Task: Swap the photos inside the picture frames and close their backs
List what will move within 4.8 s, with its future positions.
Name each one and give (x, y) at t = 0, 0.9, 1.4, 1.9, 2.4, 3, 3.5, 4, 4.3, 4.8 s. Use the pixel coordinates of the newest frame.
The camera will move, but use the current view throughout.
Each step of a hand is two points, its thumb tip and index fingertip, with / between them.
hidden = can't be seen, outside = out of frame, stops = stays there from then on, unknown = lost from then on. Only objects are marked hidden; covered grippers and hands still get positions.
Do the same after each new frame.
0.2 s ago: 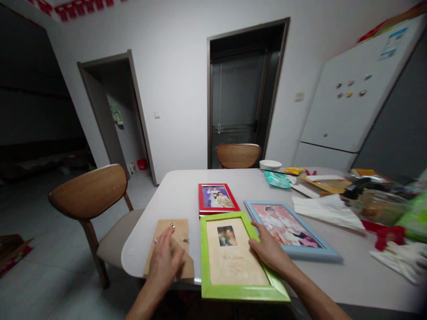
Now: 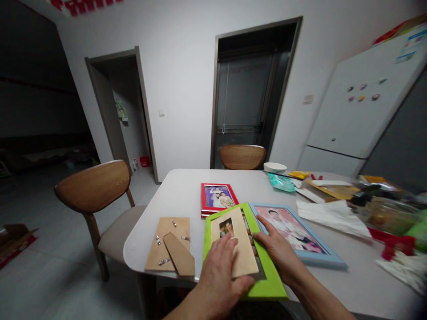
lime green picture frame: (240, 248) (236, 258) stops
brown backing board of the green frame: (171, 244) (171, 244) (171, 244) (171, 244) (171, 244) (171, 244) (167, 244) (169, 244) (206, 246) (227, 256)
photo of woman in pale dress with cream paper back: (234, 244) (199, 251) (200, 250) (207, 234) (240, 257) (237, 254) (233, 256) (235, 257) (235, 257) hidden
left hand: (243, 280)/(236, 240) (178, 268)/(177, 247) (191, 283)/(204, 257) (192, 242)/(192, 228) (220, 290)/(217, 257) (227, 306)/(230, 281) (183, 284)/(185, 252) (159, 271)/(162, 252) (201, 279)/(200, 257) (224, 291)/(225, 272)
right hand: (252, 233)/(256, 216) (255, 247)/(253, 237) (228, 253)/(223, 243) (226, 238)/(216, 234) (249, 241)/(237, 232) (244, 234)/(243, 236) (229, 236)/(231, 232) (179, 265)/(174, 246) (228, 268)/(217, 252) (247, 277)/(239, 263)

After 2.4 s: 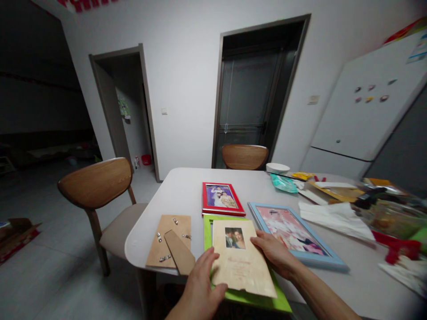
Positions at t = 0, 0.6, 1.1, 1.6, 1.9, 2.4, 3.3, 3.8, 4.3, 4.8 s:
lime green picture frame: (239, 258) (239, 258) (239, 258) (239, 258) (239, 258) (239, 258) (234, 255) stops
brown backing board of the green frame: (171, 241) (171, 241) (169, 240) (171, 241) (208, 243) (228, 253) stops
left hand: (220, 287)/(218, 255) (227, 303)/(230, 278) (184, 280)/(186, 249) (160, 267)/(163, 249) (201, 276)/(201, 254) (224, 288)/(225, 270) (227, 303)/(222, 268) (225, 304)/(223, 275) stops
right hand: (250, 240)/(238, 231) (245, 233)/(243, 235) (230, 235)/(232, 231) (179, 261)/(175, 243) (228, 266)/(218, 250) (248, 275)/(239, 261) (254, 250)/(248, 251) (237, 285)/(228, 282) (223, 252)/(218, 253) (217, 245)/(214, 250)

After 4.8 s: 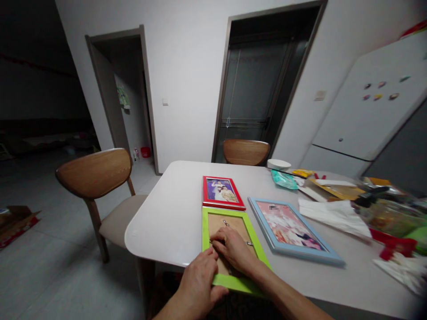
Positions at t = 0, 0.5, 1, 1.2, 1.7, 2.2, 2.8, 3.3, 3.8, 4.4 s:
lime green picture frame: (232, 247) (232, 248) (232, 249) (233, 254) (248, 235) (303, 217) (290, 222) (294, 226) stops
brown backing board of the green frame: (229, 244) (229, 244) (229, 244) (229, 244) (251, 236) hidden hidden hidden hidden hidden
photo of woman in pale dress with cream paper back: hidden hidden hidden hidden hidden (300, 216) (289, 221) (293, 225) stops
red picture frame: (222, 191) (222, 191) (222, 191) (222, 191) (222, 191) (222, 191) (222, 191) (226, 195) (223, 223) (225, 250)
brown backing board of the red frame: hidden hidden hidden hidden hidden hidden hidden hidden (227, 217) (226, 251)
left hand: (223, 293)/(222, 264) (223, 296)/(220, 266) (222, 298)/(219, 260) (229, 306)/(226, 270) (249, 281)/(248, 271) (287, 235)/(267, 209) (247, 223)/(241, 205) (223, 216)/(222, 207) (223, 218)/(214, 199) (199, 250)/(197, 225)
right hand: (217, 238)/(214, 242) (223, 222)/(221, 224) (223, 217)/(224, 218) (225, 215)/(227, 218) (259, 240)/(245, 236) unknown

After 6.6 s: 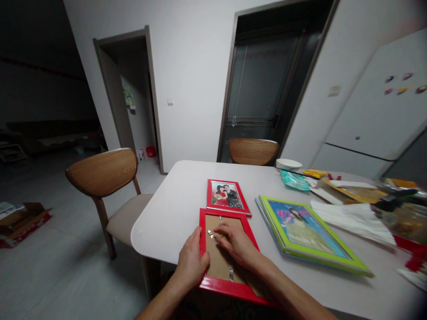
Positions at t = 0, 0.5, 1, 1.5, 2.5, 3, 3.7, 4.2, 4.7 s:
red picture frame: (231, 251) (233, 252) (237, 255) (237, 255) (247, 250) (241, 256) stops
brown backing board of the red frame: (227, 252) (227, 252) (229, 243) (183, 236) (176, 242) stops
purple wedding photo with cream paper back: hidden hidden hidden (234, 251) (233, 233) (202, 242) (205, 241) (212, 216) (247, 252)
left hand: (204, 252)/(202, 227) (204, 253)/(202, 227) (211, 246)/(207, 234) (170, 227)/(168, 232) (255, 271)/(257, 242) (178, 254)/(177, 236) (201, 272)/(205, 243) (210, 239)/(211, 220) (219, 263)/(216, 237)
right hand: (219, 238)/(215, 237) (231, 263)/(225, 256) (237, 249)/(229, 234) (251, 241)/(250, 227) (254, 228)/(257, 209) (260, 244)/(256, 232) (222, 238)/(218, 227) (228, 221)/(224, 211) (260, 236)/(249, 224)

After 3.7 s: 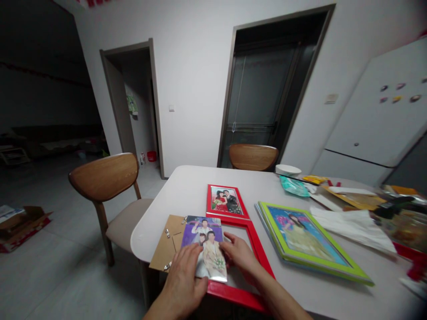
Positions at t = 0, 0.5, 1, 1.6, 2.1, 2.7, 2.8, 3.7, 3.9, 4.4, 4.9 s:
brown backing board of the red frame: (171, 243) (171, 243) (171, 243) (171, 243) (171, 243) (179, 247) (178, 245) (235, 256) (237, 257) (233, 252) (231, 250)
purple wedding photo with cream paper back: (204, 247) (210, 221) (246, 259) (241, 255) (240, 255) (241, 259) (241, 259) hidden hidden hidden hidden
left hand: (200, 279)/(204, 249) (208, 244)/(209, 225) (218, 270)/(214, 243) (229, 307)/(230, 269) (227, 308)/(229, 273) (166, 276)/(168, 248) (164, 272)/(168, 248) (228, 289)/(226, 268) (228, 290)/(226, 267) (239, 310)/(228, 265) (239, 308)/(227, 263)
right hand: (221, 244)/(217, 233) (226, 227)/(223, 217) (258, 242)/(248, 231) (253, 237)/(245, 230) (251, 237)/(247, 236) (203, 252)/(202, 241) (183, 266)/(186, 249) (256, 279)/(242, 259) (258, 279)/(245, 260) (249, 269)/(241, 257) (253, 249)/(247, 250)

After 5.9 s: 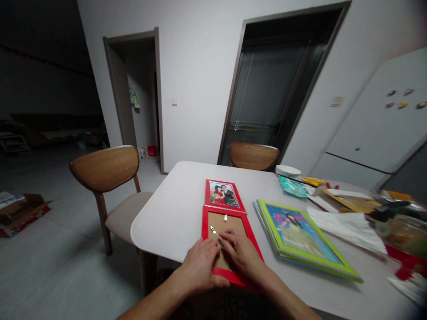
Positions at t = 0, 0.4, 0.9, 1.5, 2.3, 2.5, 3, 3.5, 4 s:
red picture frame: (230, 244) (230, 244) (232, 246) (229, 244) (234, 244) (235, 243) (239, 238) (285, 214) (311, 227)
brown backing board of the red frame: (228, 238) (228, 238) (228, 238) (228, 238) (228, 238) (234, 240) (238, 236) hidden hidden
purple wedding photo with cream paper back: hidden hidden hidden hidden hidden hidden hidden (281, 212) (307, 226)
left hand: (230, 291)/(223, 251) (229, 291)/(223, 256) (229, 274)/(221, 241) (227, 263)/(218, 230) (240, 276)/(231, 236) (244, 292)/(242, 244) (242, 271)/(250, 250) (271, 222)/(260, 204) (268, 239)/(267, 225)
right hand: (222, 240)/(217, 239) (214, 232)/(213, 239) (225, 221)/(222, 219) (225, 215)/(226, 217) (228, 212)/(229, 212) (238, 219)/(238, 213) (252, 222)/(241, 224) (278, 225)/(275, 216) (325, 228)/(320, 223)

